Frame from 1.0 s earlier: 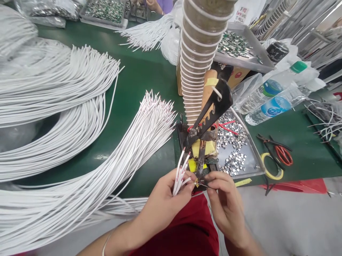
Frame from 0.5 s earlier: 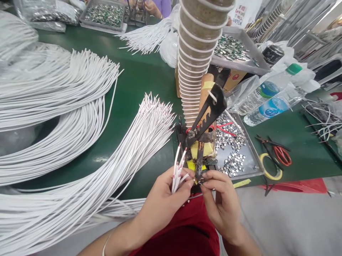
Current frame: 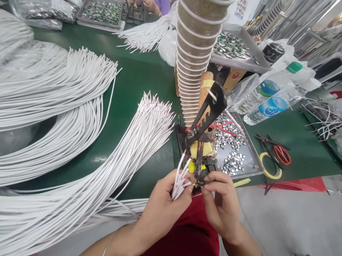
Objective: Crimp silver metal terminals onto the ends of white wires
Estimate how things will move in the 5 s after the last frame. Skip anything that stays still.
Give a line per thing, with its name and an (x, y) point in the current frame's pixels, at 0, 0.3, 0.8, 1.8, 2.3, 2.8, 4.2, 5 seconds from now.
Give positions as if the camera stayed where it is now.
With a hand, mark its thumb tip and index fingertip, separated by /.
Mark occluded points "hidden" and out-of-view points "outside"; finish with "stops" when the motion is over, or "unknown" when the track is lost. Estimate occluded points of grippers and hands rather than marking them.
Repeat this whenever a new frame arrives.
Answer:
small bunch of white wires: (179, 183) (189, 191) (194, 201) (180, 186) (179, 185) (177, 176) (178, 180) (189, 195)
small silver metal terminal: (200, 184) (207, 191) hidden hidden hidden hidden hidden hidden
small silver metal terminal: hidden hidden hidden (208, 185) (199, 188) (200, 182) (200, 182) hidden
left hand: (191, 186)/(190, 190) (195, 194)/(198, 199) (200, 202)/(201, 217) (191, 190)/(188, 199) (192, 190)/(189, 197) (191, 182)/(189, 187) (191, 183)/(190, 189) (197, 198)/(201, 207)
right hand: (206, 188)/(204, 190) (209, 190)/(206, 188) (203, 202)/(201, 205) (214, 182)/(212, 184) (207, 190)/(202, 189) (207, 187)/(204, 188) (206, 185)/(203, 187) (204, 192)/(201, 193)

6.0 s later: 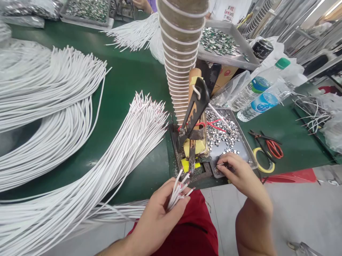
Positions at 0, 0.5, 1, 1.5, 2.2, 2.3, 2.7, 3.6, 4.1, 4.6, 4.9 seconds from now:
small bunch of white wires: (177, 191) (175, 186) (171, 184) (167, 177) (170, 183) (171, 181) (169, 177) (185, 193) (184, 196) (176, 195) (175, 195)
small silver metal terminal: (217, 166) (197, 187) (195, 184) (194, 181) (194, 183) (195, 182) (194, 181) hidden hidden hidden hidden
left hand: (186, 194)/(187, 202) (187, 191)/(185, 201) (188, 186)/(184, 193) (186, 181)/(182, 187) (188, 186)/(183, 193) (188, 185)/(184, 191) (186, 180)/(184, 186) (190, 198)/(198, 206) (188, 199)/(193, 214) (187, 198)/(188, 205) (189, 197)/(185, 202)
right hand: (218, 163)/(218, 166) (203, 185)/(200, 187) (204, 186)/(200, 186) (201, 185)/(197, 186) (209, 184)/(204, 183) (208, 184)/(202, 185) (200, 184)/(196, 185) (199, 193)/(199, 199) (224, 160)/(215, 153) (223, 154)/(217, 151) (221, 161)/(216, 160)

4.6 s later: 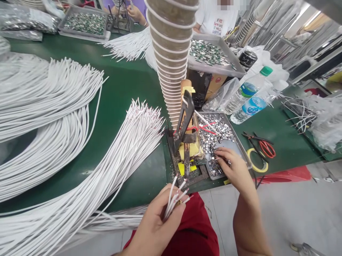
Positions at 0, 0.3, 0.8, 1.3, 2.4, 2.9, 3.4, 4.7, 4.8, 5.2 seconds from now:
small bunch of white wires: (174, 199) (172, 199) (174, 189) (167, 187) (166, 187) (165, 187) (167, 193) (179, 200) (178, 196) (184, 203)
small silver metal terminal: hidden (213, 160) (193, 189) (192, 186) (191, 183) (190, 184) (192, 190) hidden hidden hidden
left hand: (184, 201)/(186, 208) (186, 200)/(183, 206) (185, 190)/(184, 195) (185, 188)/(180, 194) (185, 189)/(180, 195) (186, 191)/(179, 193) (184, 197)/(179, 201) (185, 203)/(188, 212) (182, 202)/(188, 212) (186, 207)/(195, 217)
right hand: (218, 156)/(213, 154) (216, 164)/(211, 163) (199, 190)/(195, 189) (201, 187)/(196, 188) (197, 189)/(193, 188) (195, 188)/(191, 187) (200, 193)/(196, 196) (190, 200)/(186, 202) (192, 199)/(190, 203) (194, 204)/(188, 210)

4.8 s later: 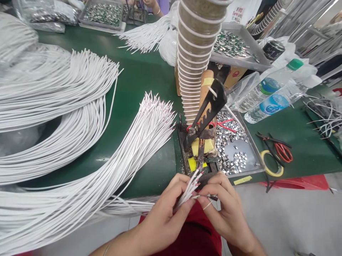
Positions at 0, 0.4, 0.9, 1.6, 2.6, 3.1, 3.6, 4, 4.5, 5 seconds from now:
small bunch of white wires: (189, 190) (193, 197) (185, 190) (179, 183) (177, 174) (177, 176) (178, 181) (179, 182) (178, 179) (192, 193)
small silver metal terminal: hidden hidden hidden (227, 164) (202, 179) (201, 180) (199, 182) (198, 183) (201, 178) (208, 187)
left hand: (193, 196)/(198, 206) (196, 201)/(205, 212) (193, 193)/(197, 202) (191, 186)/(189, 194) (194, 180)/(191, 185) (195, 181)/(191, 186) (193, 185)/(189, 190) (193, 185)/(189, 192) (193, 180)/(190, 188) (198, 194)/(201, 202)
right hand: (202, 194)/(200, 198) (204, 199)/(198, 205) (221, 153)/(219, 153) (228, 168)/(227, 163) (211, 184)/(206, 184) (205, 184)/(203, 184) (222, 164)/(219, 165) (219, 164)/(218, 165) (205, 183)/(203, 183) (211, 189)/(208, 186)

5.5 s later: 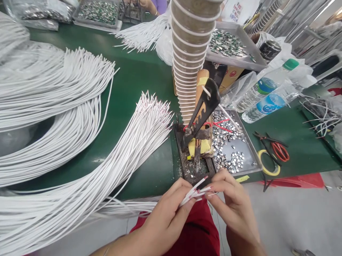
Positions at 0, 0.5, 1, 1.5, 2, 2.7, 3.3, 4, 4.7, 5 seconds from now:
small bunch of white wires: (192, 194) (181, 180) (179, 175) (180, 176) (180, 180) (191, 198) (184, 195) (181, 181) (177, 174) (175, 174)
small silver metal terminal: hidden hidden hidden hidden hidden hidden (218, 149) (200, 184) (199, 179) (197, 179)
left hand: (192, 197)/(200, 208) (186, 185)/(192, 192) (185, 178)/(191, 186) (185, 181)/(192, 189) (186, 185)/(193, 194) (190, 199)/(198, 210) (189, 196)/(192, 211) (191, 185)/(188, 193) (193, 181)/(189, 187) (191, 180)/(187, 187)
right hand: (207, 192)/(203, 193) (206, 184)/(202, 183) (205, 179)/(201, 179) (206, 182)/(201, 181) (206, 187)/(201, 186) (200, 195)/(197, 198) (221, 152)/(216, 151) (206, 184)/(201, 185) (205, 183)/(202, 184) (203, 182)/(201, 184)

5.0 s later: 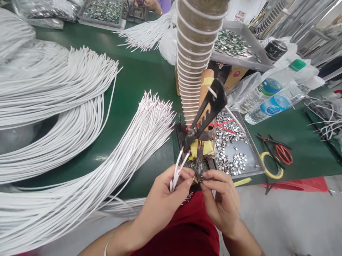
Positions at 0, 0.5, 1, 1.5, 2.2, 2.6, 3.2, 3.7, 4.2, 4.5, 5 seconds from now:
small bunch of white wires: (176, 175) (179, 180) (189, 197) (195, 200) (184, 195) (182, 182) (176, 181) (173, 177) (175, 183) (182, 188) (193, 197)
small silver metal terminal: hidden hidden hidden hidden (220, 161) (205, 185) (201, 182) (200, 179) (201, 183) (204, 189) hidden
left hand: (193, 181)/(188, 188) (191, 186)/(189, 191) (196, 202)/(199, 208) (194, 201)/(198, 214) (190, 196)/(194, 202) (191, 188)/(190, 198) (195, 185)/(189, 191) (194, 181)/(188, 186) (191, 186)/(189, 191) (194, 191)/(193, 198) (191, 200)/(196, 210)
right hand: (205, 184)/(203, 185) (209, 189)/(208, 191) (198, 199)/(194, 198) (200, 201)/(198, 206) (223, 161)/(221, 162) (209, 186)/(207, 185) (209, 185)/(205, 186) (207, 184)/(204, 185) (210, 189)/(207, 190) (207, 197)/(203, 195) (198, 201)/(199, 203)

